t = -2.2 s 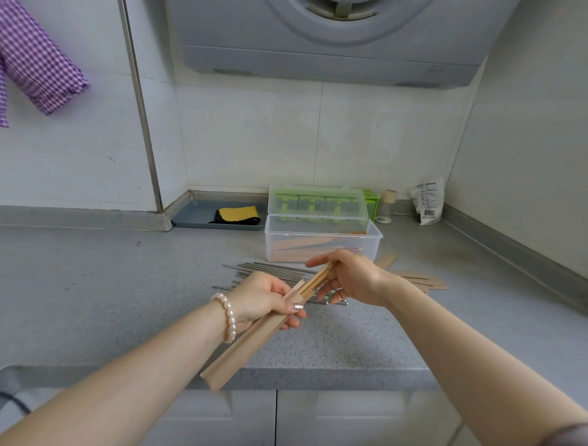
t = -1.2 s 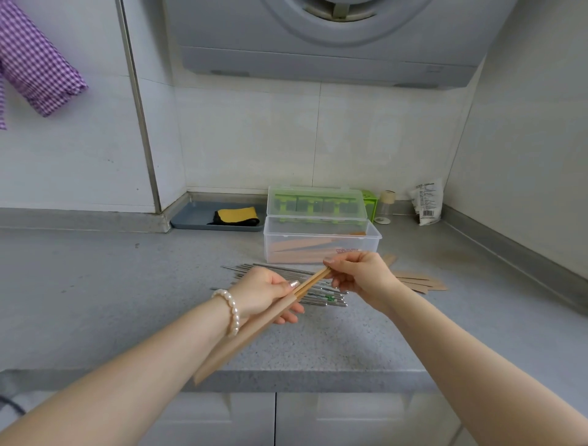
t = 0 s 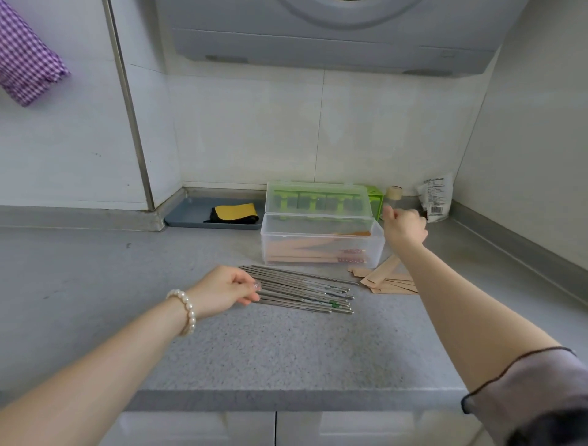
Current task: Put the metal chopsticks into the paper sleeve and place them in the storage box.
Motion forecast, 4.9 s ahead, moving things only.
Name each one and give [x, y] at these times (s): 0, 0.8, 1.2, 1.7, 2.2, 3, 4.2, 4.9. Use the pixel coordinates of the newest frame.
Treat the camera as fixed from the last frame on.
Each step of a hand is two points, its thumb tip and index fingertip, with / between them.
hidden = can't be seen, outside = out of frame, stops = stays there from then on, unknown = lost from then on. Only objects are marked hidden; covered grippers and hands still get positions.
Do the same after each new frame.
brown paper sleeve: [381, 271] [366, 275] [326, 262] [253, 296] [240, 309] [261, 335] [266, 357] [263, 359]
metal chopstick: hidden hidden hidden hidden [291, 305] [365, 222] [358, 243] [367, 239]
left hand: [259, 284]/[262, 288] [278, 297]/[282, 298] [299, 270]/[302, 259] [260, 254]/[276, 260] [250, 269]/[264, 277] [282, 293]/[297, 307] [294, 304]/[308, 301] [295, 298]/[306, 309]
right hand: [391, 206]/[387, 222] [374, 279]/[370, 279] [352, 234]/[361, 251] [298, 251]/[302, 256] [313, 306]/[315, 304] [437, 196]/[430, 207] [429, 173]/[414, 200] [441, 169]/[423, 195]

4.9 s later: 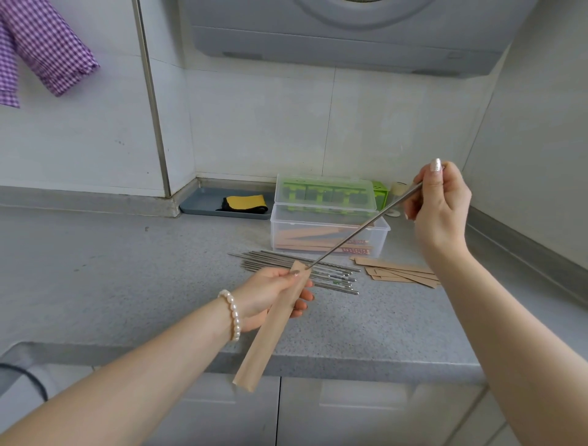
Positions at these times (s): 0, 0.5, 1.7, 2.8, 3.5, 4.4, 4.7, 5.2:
brown paper sleeve: [272, 326] [275, 328] [253, 335] [258, 333] [264, 347] [260, 353] [268, 347] [362, 185]
metal chopstick: [369, 223] [367, 224] [302, 258] [306, 259] [326, 272] [311, 282] [321, 280] [411, 190]
metal chopstick: hidden hidden hidden [365, 194] [347, 246] [313, 283] [325, 282] [411, 195]
left hand: [302, 276]/[312, 286] [310, 285]/[315, 290] [294, 268]/[297, 295] [287, 253]/[304, 297] [313, 268]/[313, 312] [312, 279]/[312, 310] [327, 305]/[322, 308] [269, 223]/[278, 246]
right hand: [438, 160]/[421, 183] [437, 159]/[420, 184] [346, 254]/[347, 259] [426, 173]/[417, 182] [377, 195]/[370, 209] [319, 257]/[307, 262] [329, 262]/[332, 267] [434, 193]/[433, 195]

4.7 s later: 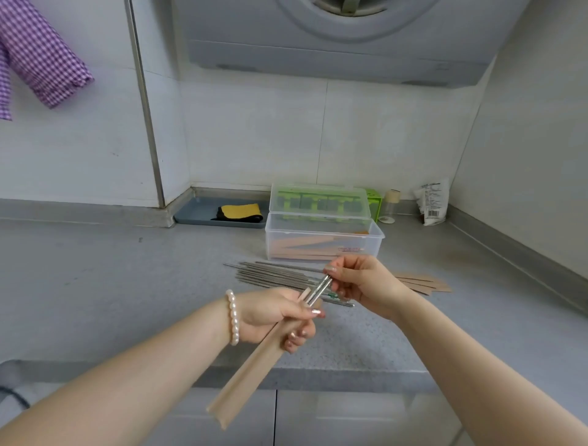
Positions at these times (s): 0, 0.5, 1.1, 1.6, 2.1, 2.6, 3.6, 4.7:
brown paper sleeve: [262, 360] [355, 195] [305, 234] [307, 237] hidden hidden hidden hidden
metal chopstick: [316, 290] [404, 198] [346, 229] [348, 245] hidden hidden hidden hidden
metal chopstick: [320, 292] [404, 203] [347, 232] [348, 248] hidden hidden hidden hidden
brown paper sleeve: hidden [376, 255] [376, 255] [376, 255] [383, 261] [388, 260] [288, 295] [249, 329]
metal chopstick: hidden hidden hidden hidden hidden hidden [307, 269] [314, 282]
left hand: [322, 315]/[318, 318] [263, 233]/[272, 256] [263, 249]/[274, 274] [270, 255]/[280, 279] [285, 269]/[291, 285] [289, 278]/[295, 294] [284, 254]/[296, 263] [266, 275]/[282, 294]
right hand: [324, 271]/[327, 277] [427, 201]/[426, 203] [364, 217]/[370, 228] [367, 225]/[365, 227] [388, 276]/[389, 271] [393, 273]/[390, 274] [329, 271]/[331, 278] [356, 279]/[353, 278]

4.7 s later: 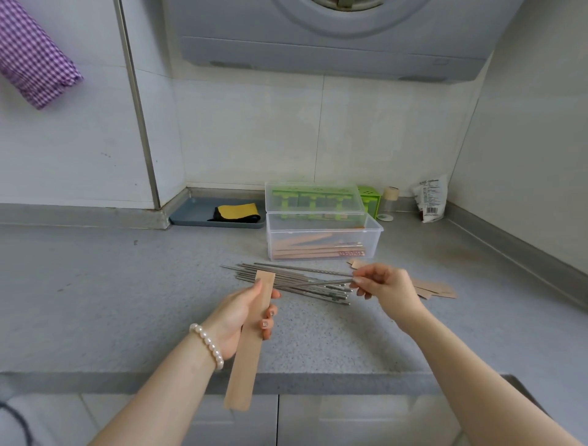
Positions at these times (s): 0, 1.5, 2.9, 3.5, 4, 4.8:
brown paper sleeve: [251, 340] [261, 353] [274, 356] [272, 365] [279, 366] [277, 361]
metal chopstick: [314, 283] [361, 256] [383, 246] [387, 244] [385, 249] [381, 252]
left hand: [266, 278]/[282, 297] [302, 301]/[315, 299] [305, 283]/[330, 315] [314, 317]/[328, 309] [316, 312]/[319, 312] [317, 316]/[316, 317]
right hand: [357, 280]/[354, 279] [428, 202]/[424, 211] [457, 186]/[458, 198] [464, 184]/[465, 197] [456, 191]/[459, 203] [449, 196]/[450, 208]

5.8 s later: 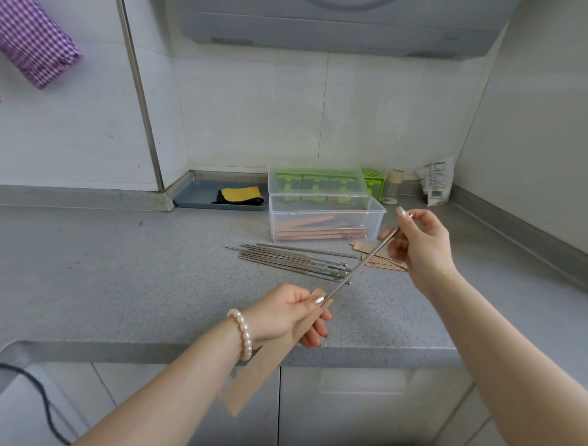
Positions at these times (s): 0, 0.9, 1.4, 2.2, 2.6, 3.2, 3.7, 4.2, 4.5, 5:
brown paper sleeve: [275, 353] [247, 324] [235, 315] [242, 324] [253, 320] [263, 328] [265, 331] [268, 334] [261, 337] [259, 338]
metal chopstick: [363, 262] [305, 256] [281, 248] [279, 255] [288, 250] [311, 262] [322, 265] [320, 263] [315, 265] [310, 276]
metal chopstick: hidden hidden hidden [306, 274] [316, 229] [362, 233] [356, 233] [324, 264] [317, 269] [314, 278]
left hand: [320, 297]/[328, 321] [291, 268]/[301, 288] [271, 259]/[283, 275] [272, 268]/[281, 279] [280, 264]/[292, 277] [303, 293]/[310, 291] [308, 298]/[315, 297] [313, 292]/[319, 294] [307, 295]/[314, 297] [307, 300]/[313, 303]
right hand: [399, 210]/[404, 222] [333, 213]/[306, 233] [330, 262]/[328, 263] [331, 272]/[336, 271] [353, 232]/[351, 239] [407, 183]/[401, 198] [394, 182]/[387, 198] [336, 224]/[342, 229] [345, 225]/[327, 241] [326, 262]/[321, 258]

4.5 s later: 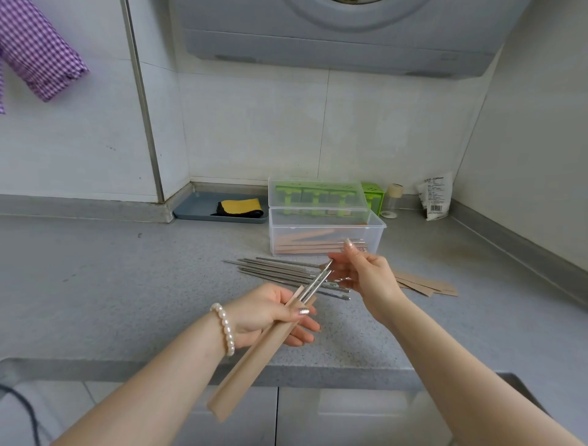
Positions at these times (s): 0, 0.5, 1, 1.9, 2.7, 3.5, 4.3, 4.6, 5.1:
brown paper sleeve: [259, 355] [256, 356] [342, 208] [310, 239] hidden hidden hidden hidden hidden
metal chopstick: [315, 281] [310, 293] [403, 201] [353, 240] hidden hidden hidden hidden hidden
metal chopstick: [317, 286] [314, 294] [403, 205] [354, 243] hidden hidden hidden hidden hidden
brown paper sleeve: hidden hidden [387, 261] [387, 261] [375, 242] [274, 311] [261, 314] [274, 322] [270, 331]
metal chopstick: hidden hidden [309, 263] [309, 263] [309, 263] [304, 264] [361, 220] [373, 230] [368, 225]
left hand: [307, 313]/[314, 315] [306, 318]/[313, 321] [252, 231]/[261, 240] [272, 272]/[278, 275] [288, 282]/[296, 285] [287, 278]/[291, 280] [302, 283]/[307, 284] [309, 293]/[315, 288] [307, 286]/[315, 290]
right hand: [345, 241]/[327, 257] [326, 278]/[321, 275] [422, 205]/[423, 202] [379, 206]/[381, 205] [377, 260]/[387, 263] [337, 264]/[345, 262] [406, 182]/[403, 192] [417, 183]/[410, 197] [411, 176]/[403, 195]

